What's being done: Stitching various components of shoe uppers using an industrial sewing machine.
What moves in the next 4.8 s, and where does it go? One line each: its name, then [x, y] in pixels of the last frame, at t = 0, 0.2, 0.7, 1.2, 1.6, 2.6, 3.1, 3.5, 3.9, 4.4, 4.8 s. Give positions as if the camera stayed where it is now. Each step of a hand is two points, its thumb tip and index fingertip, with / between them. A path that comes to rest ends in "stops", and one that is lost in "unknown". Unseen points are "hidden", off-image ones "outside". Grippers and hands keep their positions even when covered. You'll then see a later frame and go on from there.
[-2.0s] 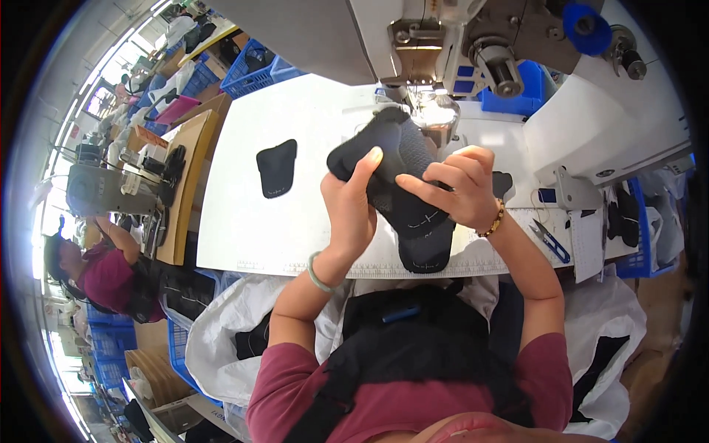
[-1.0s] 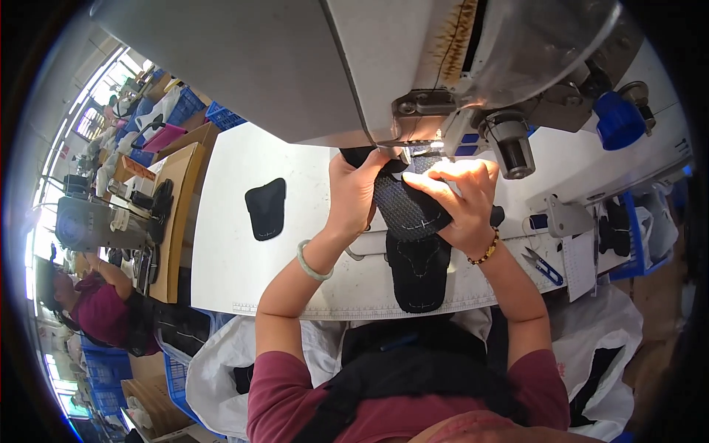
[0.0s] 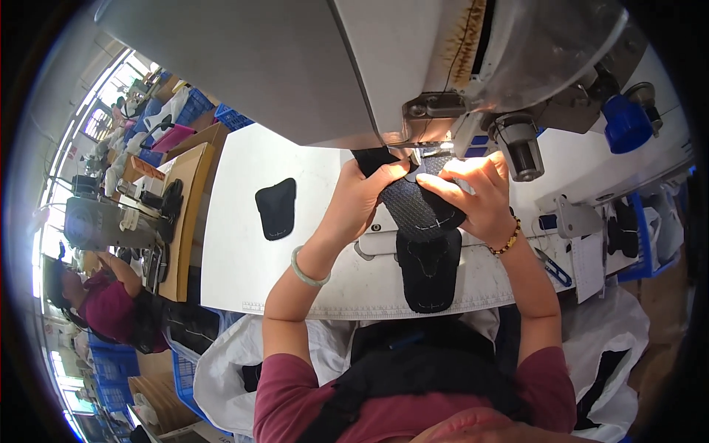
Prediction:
black mesh shoe tongue with grey patch: [414, 193] [413, 191] [411, 186] [413, 181] [415, 178] [399, 179] [406, 183] [409, 185] [412, 190] [410, 187] [416, 189]
left hand: [399, 164]/[405, 158] [399, 163]/[404, 157] [394, 157]/[404, 154] [391, 158]/[400, 160] [390, 158]/[403, 162] [342, 147]/[392, 151] [389, 157]/[392, 154] [393, 166]/[394, 156] [401, 171]/[402, 163] [376, 186]/[376, 173] [405, 202]/[412, 167]
right hand: [430, 205]/[421, 180] [432, 207]/[423, 179] [445, 201]/[420, 173] [450, 193]/[443, 180] [453, 192]/[443, 180] [464, 177]/[452, 168] [451, 185]/[441, 175] [447, 188]/[436, 177] [453, 189]/[437, 179] [447, 198]/[442, 192] [453, 198]/[448, 191]

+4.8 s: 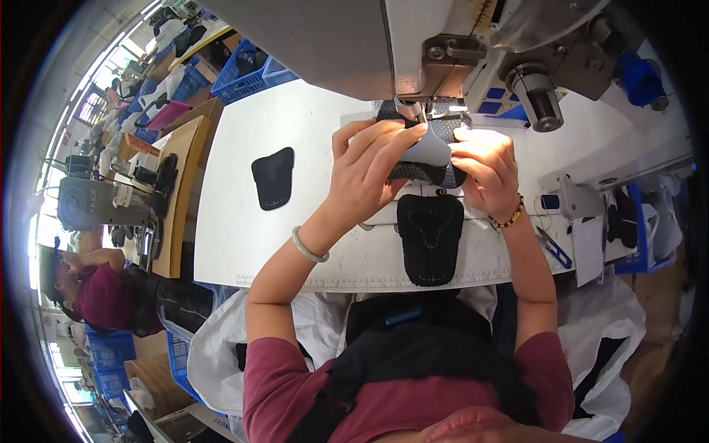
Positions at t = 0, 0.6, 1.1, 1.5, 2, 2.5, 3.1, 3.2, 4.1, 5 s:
black mesh shoe tongue with grey patch: [423, 155] [436, 153] [436, 150] [430, 149] [417, 143] [412, 136] [415, 138] [416, 137] [424, 135] [408, 149]
left hand: [411, 169]/[422, 130] [407, 161]/[425, 150] [406, 160]/[420, 152] [396, 150]/[413, 140] [389, 139]/[403, 126] [378, 130]/[396, 119] [389, 136]/[400, 125] [389, 136]/[400, 125] [394, 150]/[411, 135] [396, 162]/[411, 134]
right hand: [460, 167]/[456, 159] [460, 164]/[460, 156] [461, 166]/[456, 160] [455, 164]/[449, 156] [438, 166]/[432, 152] [436, 157]/[428, 141] [434, 156]/[432, 139] [434, 155]/[432, 139] [437, 157]/[437, 144] [442, 154]/[446, 137]

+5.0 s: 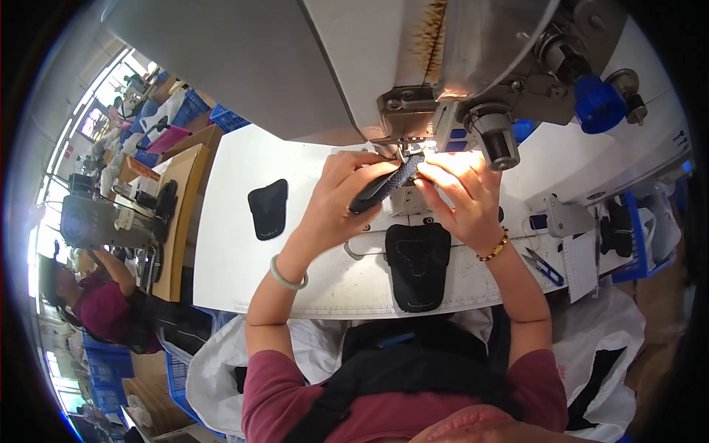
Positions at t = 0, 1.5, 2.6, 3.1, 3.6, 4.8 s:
black mesh shoe tongue with grey patch: [390, 184] [408, 193] [403, 181] [397, 174] [370, 166] [381, 194]
left hand: [379, 196]/[391, 170] [389, 210]/[401, 183] [381, 185]/[396, 167] [377, 174]/[385, 158] [367, 144]/[371, 138] [375, 164]/[386, 166]
right hand: [423, 186]/[426, 170] [434, 205]/[430, 200] [427, 195]/[418, 183] [420, 190]/[415, 173] [417, 182]/[419, 167] [411, 201]/[397, 187]

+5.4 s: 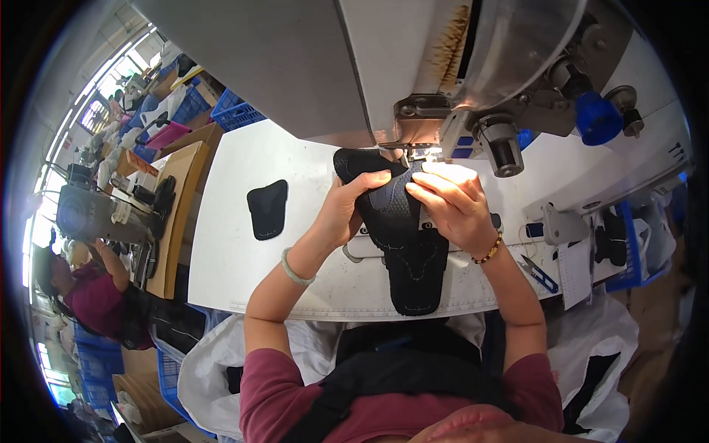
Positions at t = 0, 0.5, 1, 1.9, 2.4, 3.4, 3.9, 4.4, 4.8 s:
black mesh shoe tongue with grey patch: [390, 199] [405, 199] [416, 204] [425, 199] [411, 197] [410, 196] [409, 187] [408, 192] [255, 209]
grey T-shaped patch: [494, 221] [494, 221] [494, 221] [494, 221] hidden hidden hidden hidden [473, 225]
left hand: [382, 172]/[388, 160] [393, 185]/[398, 175] [407, 188]/[408, 176] [411, 184]/[402, 166] [398, 173]/[394, 159] [397, 170]/[401, 165] [391, 166]/[398, 163] [376, 153]/[383, 145] [247, 196]/[241, 195]
right hand: [426, 202]/[411, 190] [433, 207]/[425, 191] [441, 199]/[440, 183] [447, 194]/[439, 177] [443, 197]/[432, 181] [446, 193]/[433, 181] [443, 192]/[431, 179] [443, 193]/[434, 183] [482, 221]/[491, 213]

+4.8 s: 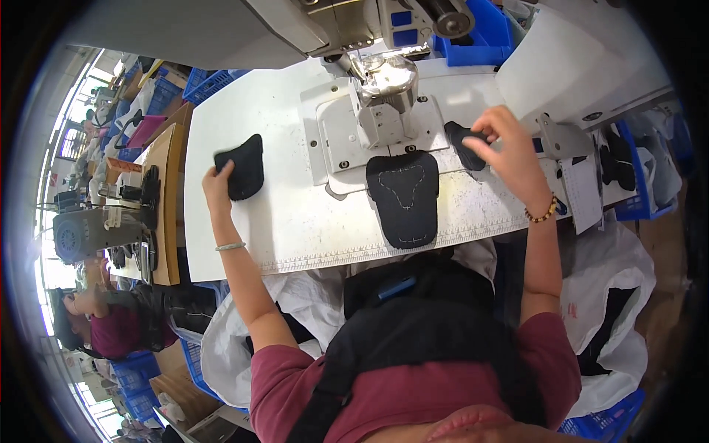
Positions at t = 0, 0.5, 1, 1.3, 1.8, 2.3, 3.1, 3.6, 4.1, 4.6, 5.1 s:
black mesh shoe tongue: [404, 198] [407, 200] [400, 198] [401, 173] [386, 151] [386, 145] [383, 146] [384, 156] [361, 146] [366, 108] [349, 106]
grey T-shaped patch: [465, 144] [462, 145] [405, 175] [412, 154] [394, 130] [391, 123] [388, 123] [385, 126] [352, 118] [357, 85] [352, 87]
left hand: [230, 158]/[225, 159] [395, 191]/[382, 161] [397, 185]/[395, 171] [405, 162]/[410, 164] [390, 135]/[398, 125] [389, 132]/[400, 126] [386, 128]/[398, 125] [381, 121]/[389, 117] [348, 115]/[362, 110] [350, 79]/[361, 76] [354, 81]/[367, 82]
right hand: [474, 139]/[484, 129] [469, 154]/[477, 152] [411, 199]/[414, 193] [408, 178]/[410, 168] [415, 141]/[425, 147] [410, 137]/[419, 143] [406, 137]/[419, 145] [435, 149]/[419, 154] [403, 158]/[385, 139] [393, 130]/[386, 97] [394, 133]/[380, 102]

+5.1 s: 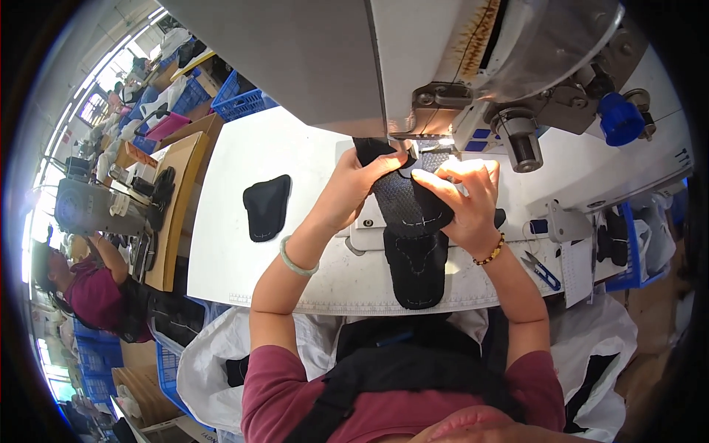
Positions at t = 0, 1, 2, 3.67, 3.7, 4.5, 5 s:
grey T-shaped patch: [401, 163] [401, 160] [394, 154] [382, 172] [383, 172] [397, 185] [413, 181]
left hand: [396, 151]/[406, 152] [404, 165]/[407, 160] [394, 157]/[401, 150] [388, 150]/[393, 146] [387, 151]/[393, 147] [393, 164]/[395, 156] [386, 185]/[385, 173]
right hand: [421, 205]/[417, 176] [437, 199]/[420, 182] [439, 200]/[425, 179] [448, 188]/[437, 177] [448, 187]/[437, 176] [448, 189]/[433, 178] [450, 197]/[443, 187]

